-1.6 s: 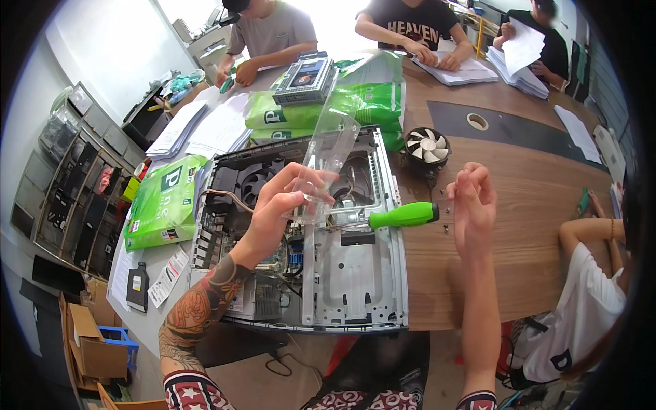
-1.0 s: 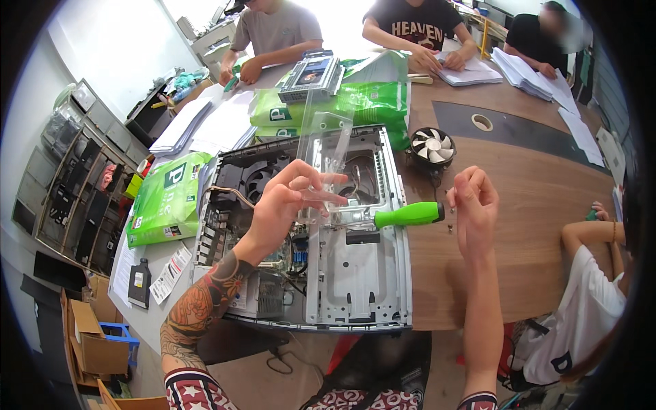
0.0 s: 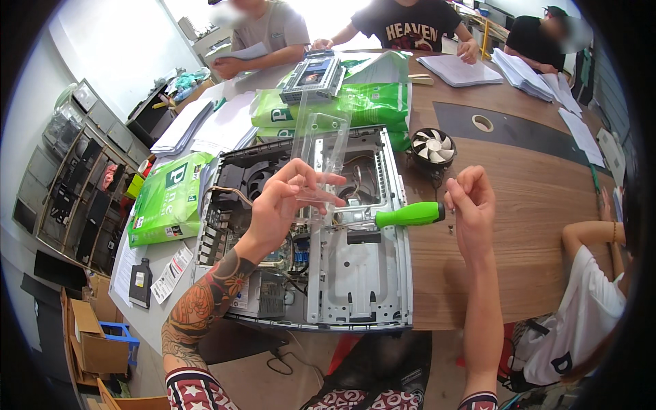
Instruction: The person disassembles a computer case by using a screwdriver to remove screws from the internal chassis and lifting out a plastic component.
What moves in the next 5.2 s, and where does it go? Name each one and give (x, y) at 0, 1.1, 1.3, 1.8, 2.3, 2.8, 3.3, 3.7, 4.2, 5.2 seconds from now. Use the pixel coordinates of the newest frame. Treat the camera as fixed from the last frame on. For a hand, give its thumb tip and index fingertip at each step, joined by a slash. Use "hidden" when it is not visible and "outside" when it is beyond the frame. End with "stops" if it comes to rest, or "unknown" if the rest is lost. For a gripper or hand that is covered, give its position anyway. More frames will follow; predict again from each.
green-handled screwdriver: (390, 218) (390, 218) (390, 218) (390, 218) (390, 218) (401, 205) (425, 188) (410, 198) (418, 193) (400, 194)
clear plastic blister packaging: (320, 156) (319, 153) (318, 157) (323, 158) (329, 156) (306, 148) (295, 144) (266, 140) (261, 140) (267, 175)
left hand: (295, 184)/(309, 187) (295, 185)/(309, 187) (296, 187)/(308, 190) (300, 195)/(313, 194) (303, 195)/(316, 194) (293, 170)/(300, 177) (285, 168)/(291, 163) (297, 170)/(291, 162) (303, 173)/(296, 162) (308, 180)/(307, 173)
right hand: (447, 182)/(465, 191) (444, 182)/(457, 189) (436, 186)/(443, 187) (420, 215)/(444, 217) (418, 210)/(428, 192) (411, 211)/(422, 198) (439, 193)/(452, 186) (426, 202)/(438, 192) (430, 200)/(444, 188) (411, 211)/(422, 190)

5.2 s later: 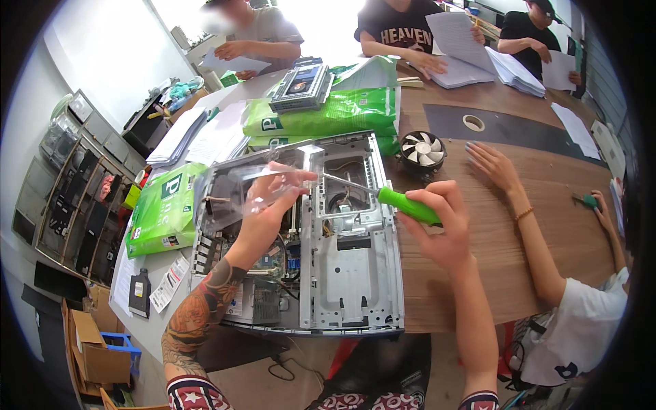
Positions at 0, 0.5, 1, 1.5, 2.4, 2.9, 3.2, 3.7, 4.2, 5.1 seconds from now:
green-handled screwdriver: (388, 198) (380, 202) (411, 184) (548, 239) (499, 257) (461, 252) (440, 268) stops
clear plastic blister packaging: (256, 184) (258, 192) (285, 189) (304, 190) (344, 217) (344, 212) (353, 218) (352, 213) (354, 219) (357, 225)
left hand: (296, 187)/(296, 181) (293, 190)/(308, 185) (294, 196)/(310, 182) (306, 202)/(322, 195) (310, 208)/(319, 201) (313, 207)/(318, 199) (316, 211)/(320, 204) (317, 212)/(321, 204) (318, 214)/(321, 205) (322, 225)/(325, 213)
right hand: (401, 215)/(411, 193) (390, 220)/(404, 200) (417, 198)/(434, 186) (536, 254)/(547, 250) (486, 276)/(502, 269) (455, 269)/(480, 248) (529, 289)/(567, 262) (484, 301)/(508, 275) (474, 303)/(490, 282) unknown

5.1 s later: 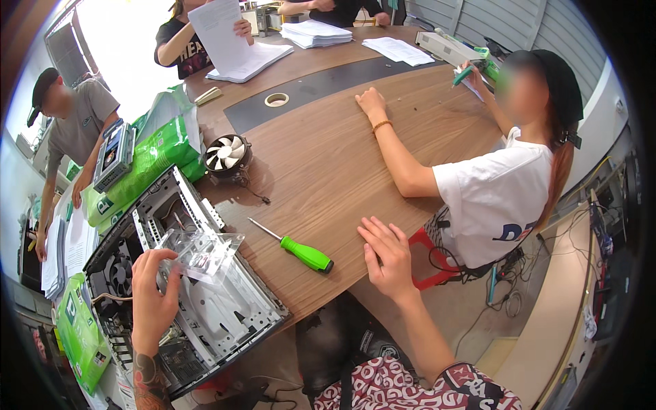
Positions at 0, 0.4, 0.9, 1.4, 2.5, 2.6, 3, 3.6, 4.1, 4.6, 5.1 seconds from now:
green-handled screwdriver: (291, 246) (291, 246) (291, 246) (296, 232) (223, 220) (223, 221) (214, 237) (215, 232) (215, 239) stops
clear plastic blister packaging: (203, 253) (206, 254) (211, 250) (215, 254) (106, 224) (104, 226) (122, 237) (117, 230) (117, 238) stops
left hand: (176, 271)/(172, 259) (175, 273)/(171, 260) (183, 274)/(179, 254) (187, 273)/(182, 260) (146, 250)/(116, 231) (139, 248)/(114, 227) (155, 257)/(127, 226) (151, 266)/(119, 238) (124, 271)/(119, 246) (128, 265)/(118, 252) (139, 262)/(111, 252)

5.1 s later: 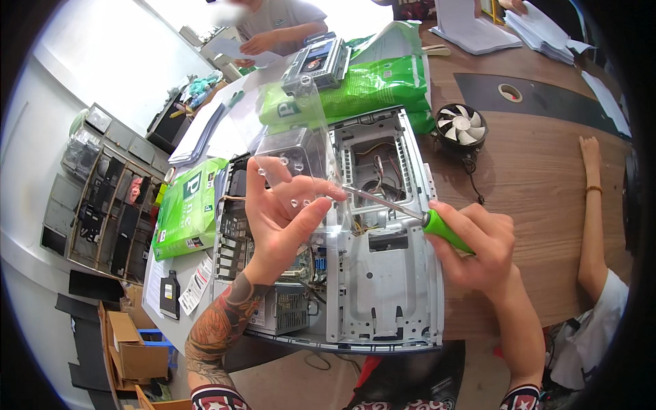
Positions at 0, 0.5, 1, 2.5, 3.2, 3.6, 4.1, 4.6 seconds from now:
green-handled screwdriver: (432, 221) (440, 214) (448, 202) (446, 202) (447, 204) (440, 209) stops
clear plastic blister packaging: (297, 154) (308, 153) (319, 149) (316, 145) (331, 145) (346, 154) (348, 158) (352, 161)
left hand: (321, 198)/(285, 168) (334, 217)/(299, 176) (338, 215)/(313, 176) (329, 190)/(302, 155) (336, 200)/(309, 162) (339, 206)/(319, 170) (342, 209)/(327, 172) (337, 212)/(324, 165)
right hand: (431, 234)/(434, 202) (438, 226)/(450, 200) (448, 212)/(464, 192) (440, 214)/(461, 197) (443, 216)/(463, 198) (432, 225)/(449, 205) (434, 224)/(447, 205) (432, 224)/(443, 205)

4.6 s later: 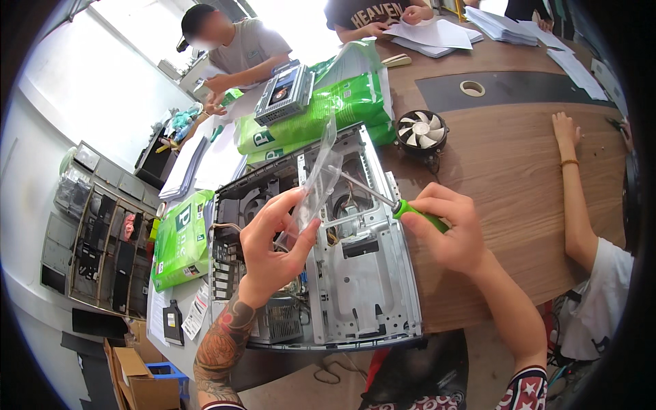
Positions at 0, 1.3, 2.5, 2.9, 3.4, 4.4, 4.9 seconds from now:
green-handled screwdriver: (401, 209) (395, 207) (408, 188) (409, 188) (333, 271) (306, 311) (319, 310)
clear plastic blister packaging: (319, 179) (322, 179) (336, 168) (342, 167) (254, 277) (244, 311) (255, 305)
left hand: (313, 225)/(294, 186) (310, 217)/(294, 196) (296, 201)/(296, 199) (298, 201)/(302, 211) (315, 191)/(312, 193) (331, 195)/(323, 190) (336, 200)/(330, 194)
right hand: (399, 225)/(406, 206) (396, 218)/(403, 206) (412, 201)/(418, 187) (414, 200)/(418, 187) (344, 289)/(340, 268) (315, 327)/(302, 306) (327, 327)/(313, 306)

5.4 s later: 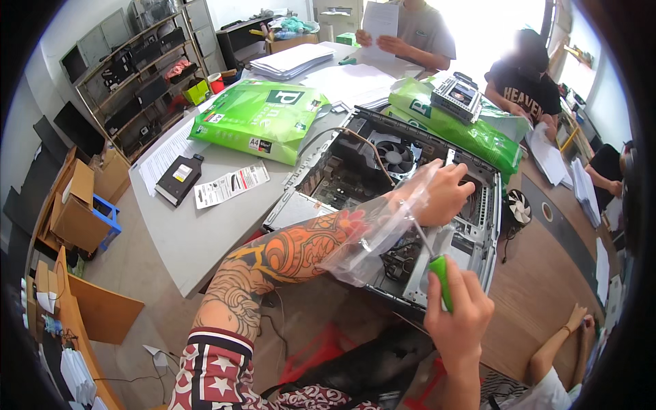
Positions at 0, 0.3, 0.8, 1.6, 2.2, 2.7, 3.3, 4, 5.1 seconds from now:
green-handled screwdriver: (438, 265) (368, 302) (378, 299) (502, 236) (488, 226) (493, 229) (490, 231) (491, 231) (514, 234)
clear plastic blister packaging: (379, 225) (289, 258) (303, 256) (482, 183) (473, 182) (474, 190) (487, 184) (489, 183) (463, 139)
left hand: (460, 204)/(460, 193) (459, 207)/(462, 198) (458, 206)/(459, 198) (459, 157)/(462, 168) (454, 171)/(450, 154) (454, 209)/(453, 177) (447, 209)/(453, 200) (462, 201)/(452, 201) (434, 162)/(427, 165)
right hand: (427, 281)/(443, 259) (369, 317)/(380, 291) (379, 313)/(391, 291) (496, 241)/(511, 233) (481, 236)/(495, 226) (487, 237)/(496, 228) (482, 237)/(493, 228) (485, 239)/(491, 236) (507, 241)/(521, 237)

